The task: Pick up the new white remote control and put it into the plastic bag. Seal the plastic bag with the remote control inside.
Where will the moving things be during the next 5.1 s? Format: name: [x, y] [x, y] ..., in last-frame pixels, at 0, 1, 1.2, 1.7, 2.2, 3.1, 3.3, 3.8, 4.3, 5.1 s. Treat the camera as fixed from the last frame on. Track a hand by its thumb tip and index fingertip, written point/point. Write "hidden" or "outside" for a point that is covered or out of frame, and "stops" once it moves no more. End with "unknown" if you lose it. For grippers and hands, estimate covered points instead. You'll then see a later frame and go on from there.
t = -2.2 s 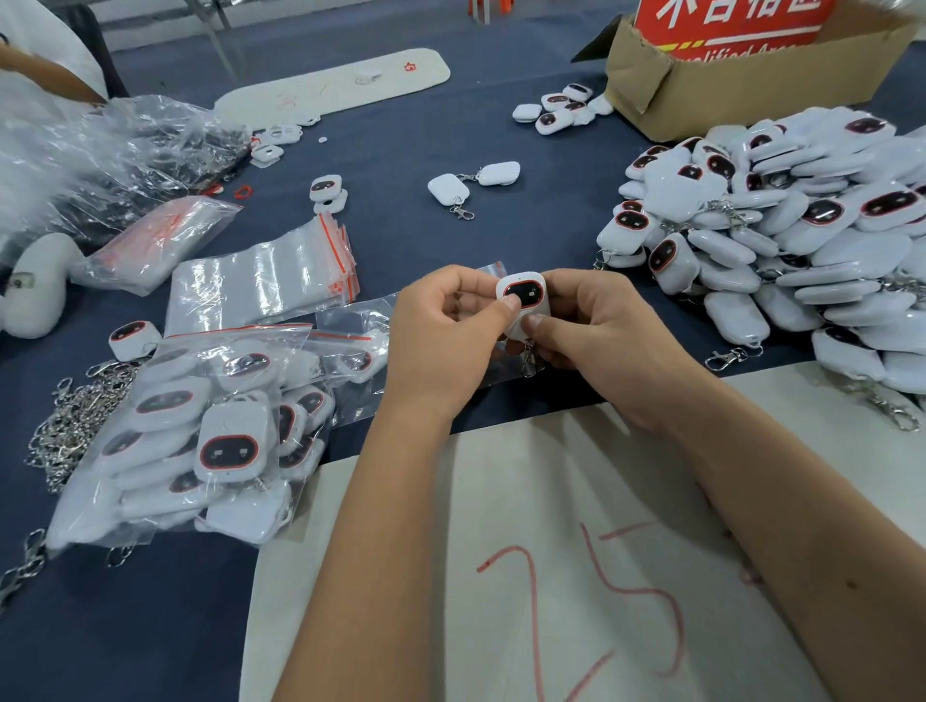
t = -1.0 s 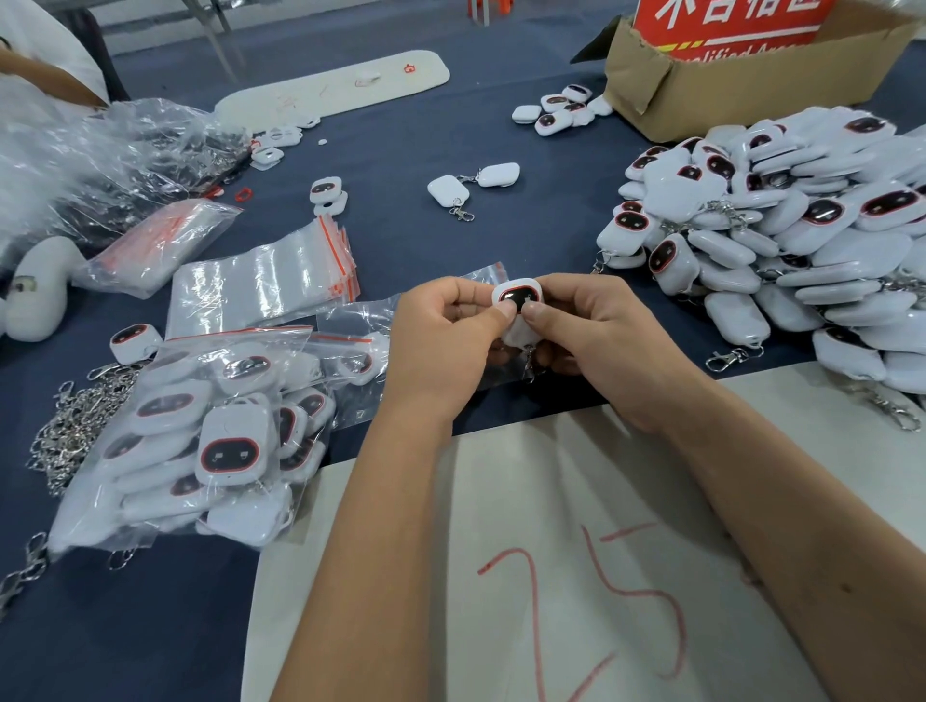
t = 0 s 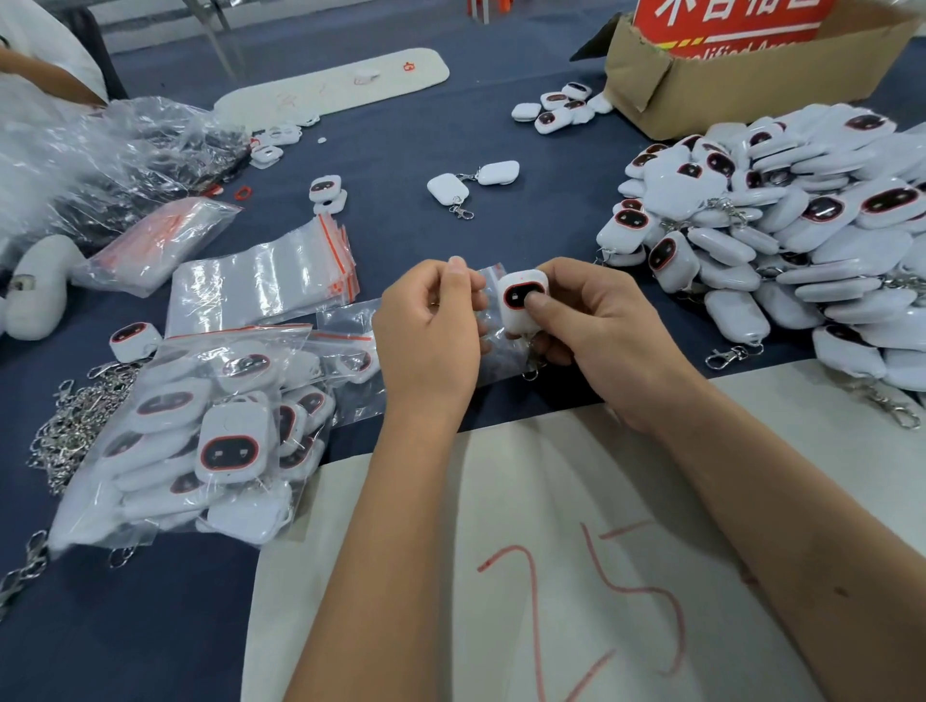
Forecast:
white keychain remote control: [522, 300] [575, 251] [579, 257] [584, 251] hidden hidden hidden hidden hidden hidden
clear zip bag with a few remotes: [356, 347] [392, 331] [416, 346] [407, 345] [402, 338] [433, 347] [425, 347] [404, 343] [375, 347] [375, 347]
white keychain remote control: [622, 256] [622, 256] [622, 256] [622, 256] [622, 256] [622, 256] [612, 284] [570, 293] [529, 283] [529, 283]
left hand: [446, 263]/[482, 294] [486, 315]/[497, 336] [514, 322]/[521, 328] [518, 321]/[528, 326] [509, 295]/[517, 308] [586, 301]/[573, 301] [553, 315]/[546, 305] [520, 290]/[531, 306] [518, 277]/[523, 279] [496, 271]/[524, 285]
right hand: [528, 295]/[518, 310] [571, 262]/[572, 266] [574, 266]/[573, 273] [578, 260]/[572, 265] [520, 326]/[503, 322] [615, 300]/[615, 243] [605, 310]/[598, 250] [605, 272]/[583, 254] [546, 297]/[533, 259] [545, 276]/[536, 258]

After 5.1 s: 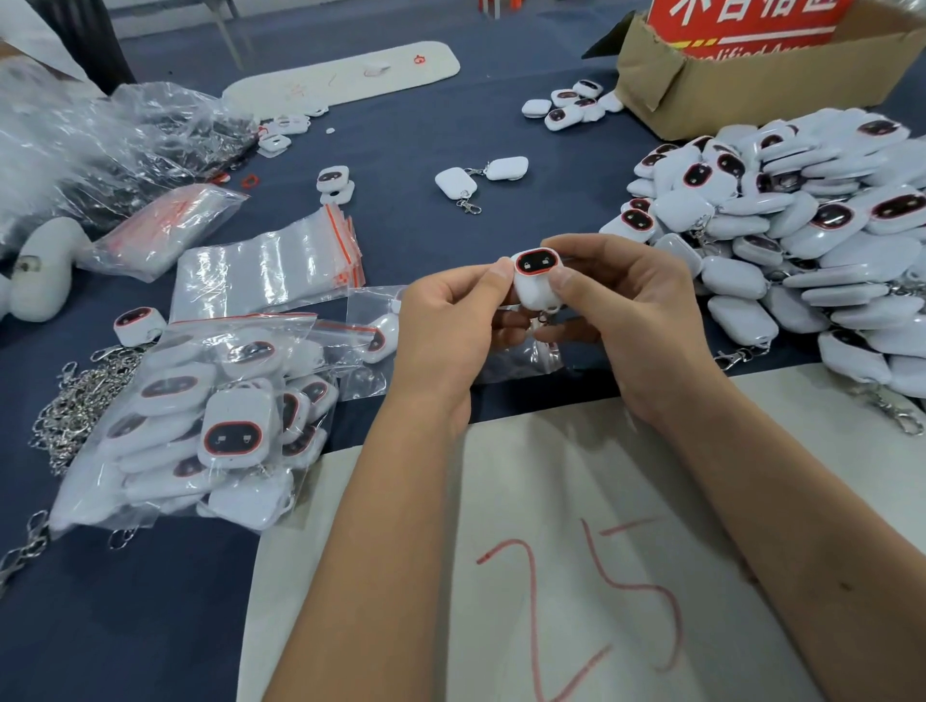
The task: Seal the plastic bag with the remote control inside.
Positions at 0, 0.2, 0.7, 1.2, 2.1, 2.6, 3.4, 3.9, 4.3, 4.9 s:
white keychain remote control: [537, 278] [537, 278] [534, 269] [536, 272] [554, 330] [556, 331] [553, 322] [518, 277] stops
left hand: [503, 266]/[531, 281] [502, 266]/[527, 279] [496, 259]/[524, 255] [532, 301]/[533, 256] [502, 337]/[539, 324] [511, 328]/[540, 319] [539, 342]/[533, 309] [512, 303]/[506, 280] [513, 310]/[514, 296] [512, 303]/[511, 289]
right hand: [552, 272]/[544, 254] [552, 273]/[543, 251] [543, 273]/[545, 231] [535, 288]/[545, 244] [533, 282]/[531, 300] [532, 286]/[525, 296] [544, 266]/[526, 285] [559, 258]/[526, 295] [548, 263]/[528, 311] [547, 266]/[523, 302]

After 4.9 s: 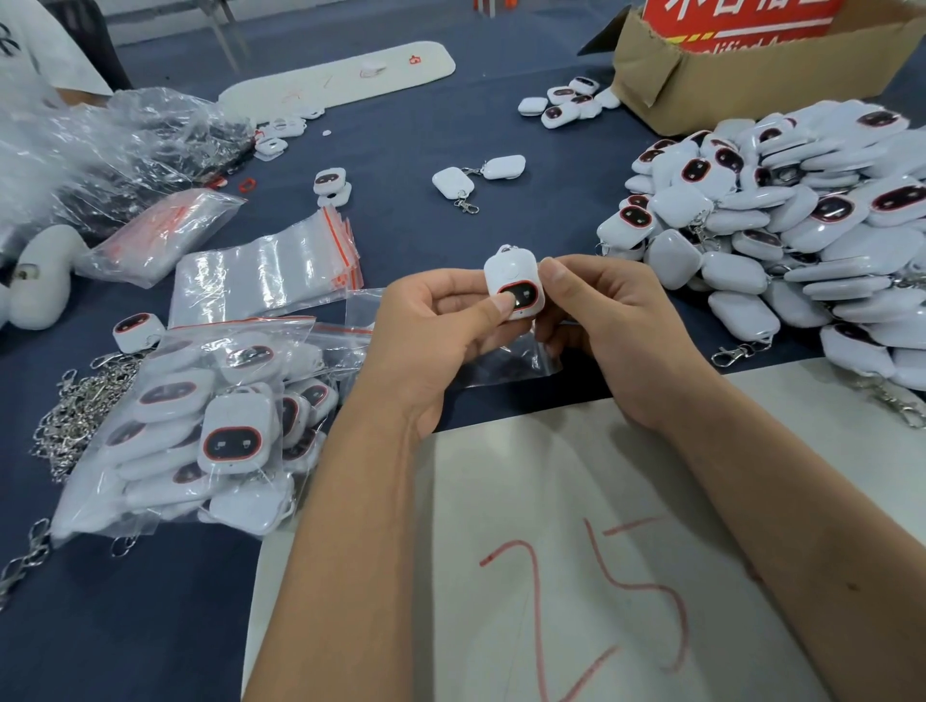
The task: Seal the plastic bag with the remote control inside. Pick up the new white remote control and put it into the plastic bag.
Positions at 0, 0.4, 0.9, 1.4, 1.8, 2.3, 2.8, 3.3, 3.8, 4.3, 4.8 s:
white keychain remote control: [514, 282] [523, 293] [522, 290] [518, 283] [522, 274] [521, 273] [527, 277] [528, 284] [531, 267] [537, 268] [604, 191]
left hand: [511, 302]/[510, 289] [490, 279]/[517, 297] [499, 314]/[514, 288] [501, 313]/[512, 268] [504, 309]/[512, 270] [506, 299]/[511, 271] [511, 297]/[518, 277] [509, 295]/[524, 284] [499, 286]/[517, 257] [501, 282]/[522, 255] [572, 192]/[581, 200]
right hand: [546, 265]/[522, 301] [532, 290]/[524, 300] [538, 297]/[517, 297] [530, 300]/[518, 282] [531, 293]/[518, 277] [531, 293]/[518, 278] [535, 295]/[525, 289] [551, 275]/[521, 276] [554, 263]/[530, 242] [558, 260]/[531, 245] [629, 176]/[612, 164]

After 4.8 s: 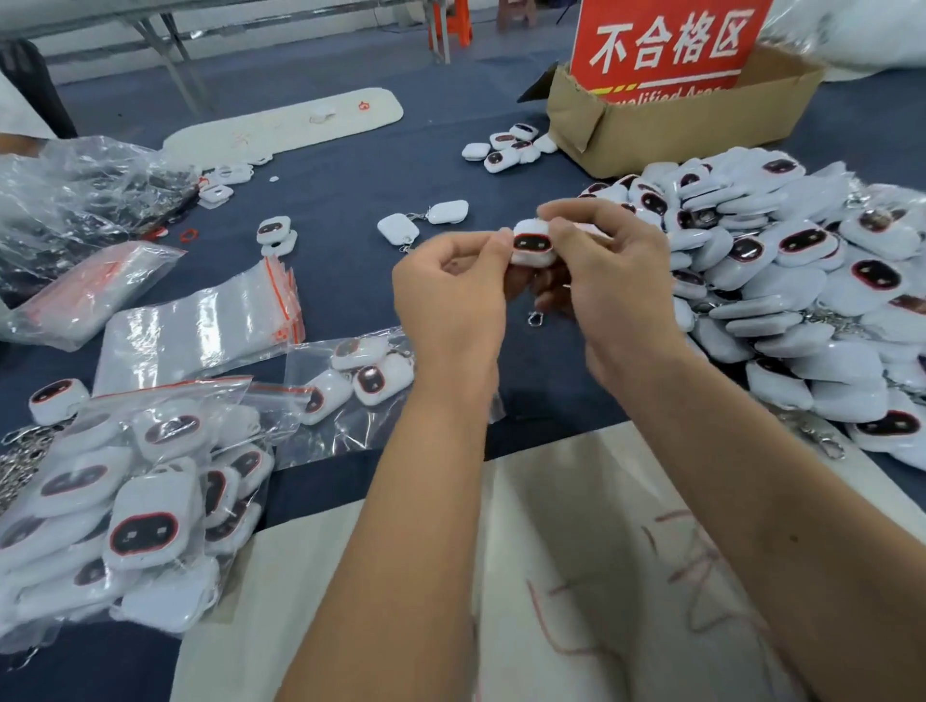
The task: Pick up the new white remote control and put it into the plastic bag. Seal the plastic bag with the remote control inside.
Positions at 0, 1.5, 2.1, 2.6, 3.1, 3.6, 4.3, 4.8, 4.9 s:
white keychain remote control: hidden [450, 371] [457, 361] [462, 357] [461, 355] [472, 346] [466, 353] [455, 339] [460, 340]
left hand: [503, 245]/[511, 253] [427, 348]/[441, 365] [444, 352]/[451, 344] [450, 349]/[456, 343] [442, 344]/[456, 340] [258, 341]/[270, 333] [452, 346]/[456, 345] [435, 336]/[441, 331] [440, 334]/[446, 331]
right hand: [555, 229]/[537, 219] [485, 341]/[459, 354] [477, 340]/[456, 328] [472, 338]/[454, 331] [472, 333]/[456, 333] [484, 327]/[470, 330] [476, 337]/[460, 333] [459, 355]/[446, 318] [460, 352]/[449, 319]

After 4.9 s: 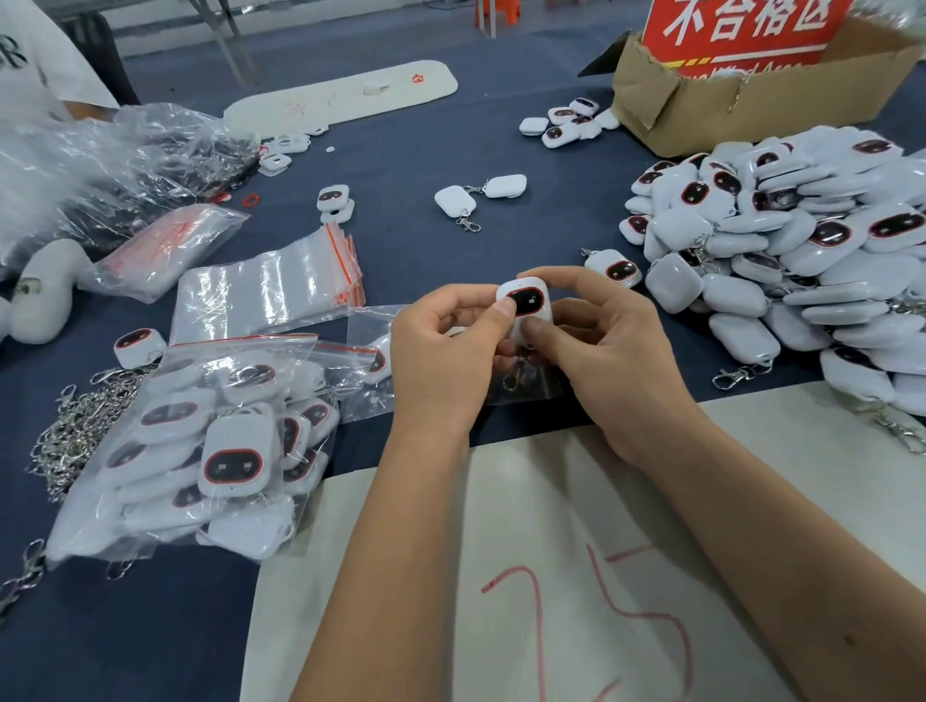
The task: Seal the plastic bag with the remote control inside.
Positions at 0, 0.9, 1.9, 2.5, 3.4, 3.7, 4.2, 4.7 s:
clear zip bag with a few remotes: [376, 355] [403, 347] [395, 350] [384, 347] [413, 352] [386, 352] stops
white keychain remote control: [525, 308] [595, 278] [542, 330] hidden hidden hidden hidden hidden
white keychain remote control: [612, 268] [612, 268] [612, 268] [612, 268] [612, 268] [588, 273] [558, 305] [536, 295]
left hand: [505, 302]/[510, 300] [499, 337]/[505, 353] [507, 327]/[515, 336] [498, 296]/[510, 297] [553, 330]/[519, 293] [540, 327]/[510, 296] [502, 290]/[507, 285] [522, 308]/[524, 307]
right hand: [525, 321]/[517, 286] [594, 281]/[616, 263] [550, 317]/[538, 308] [540, 351]/[479, 339] [571, 334]/[571, 277] [568, 335]/[563, 286] [545, 333]/[536, 286] [539, 298]/[538, 270]

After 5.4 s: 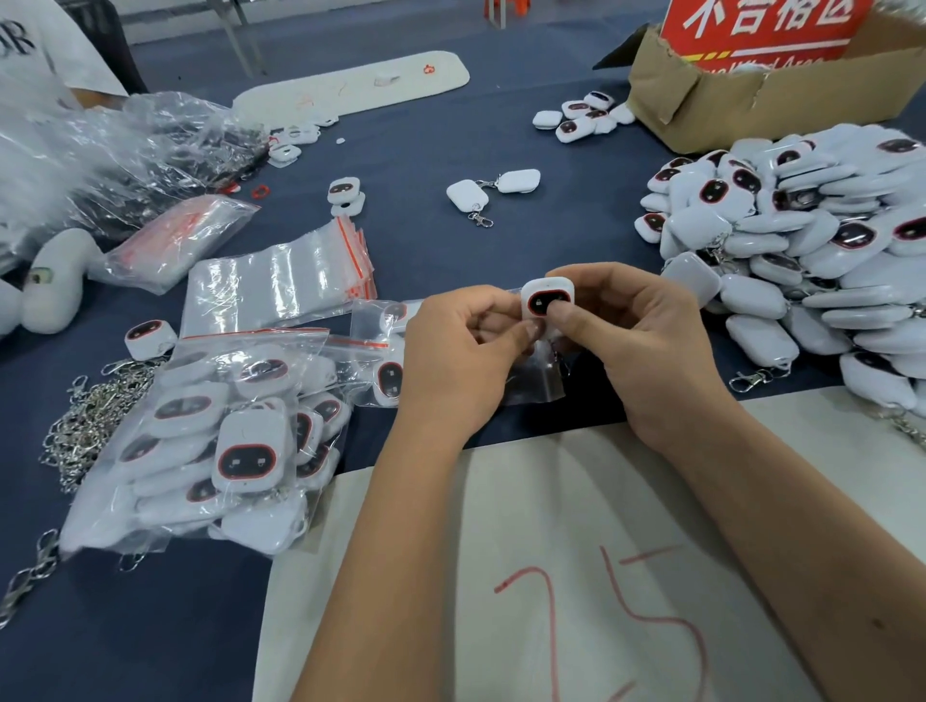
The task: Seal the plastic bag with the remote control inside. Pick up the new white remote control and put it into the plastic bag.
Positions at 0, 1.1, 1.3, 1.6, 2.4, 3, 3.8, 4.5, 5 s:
white keychain remote control: [547, 302] [547, 315] [548, 315] [545, 309] [559, 313] [566, 315] [571, 305] [772, 39] hidden
left hand: [531, 326]/[536, 314] [519, 316]/[536, 310] [518, 315]/[534, 307] [523, 313]/[540, 299] [538, 324]/[539, 324] [555, 334]/[565, 335] [548, 338]/[552, 317] [713, 87]/[716, 74] [715, 203]/[677, 195]
right hand: [548, 306]/[548, 287] [564, 300]/[540, 293] [567, 296]/[540, 292] [570, 278]/[545, 280] [585, 277]/[553, 276] [590, 270]/[557, 290] [590, 271]/[559, 273] [748, 66]/[754, 69] [751, 68]/[750, 51]

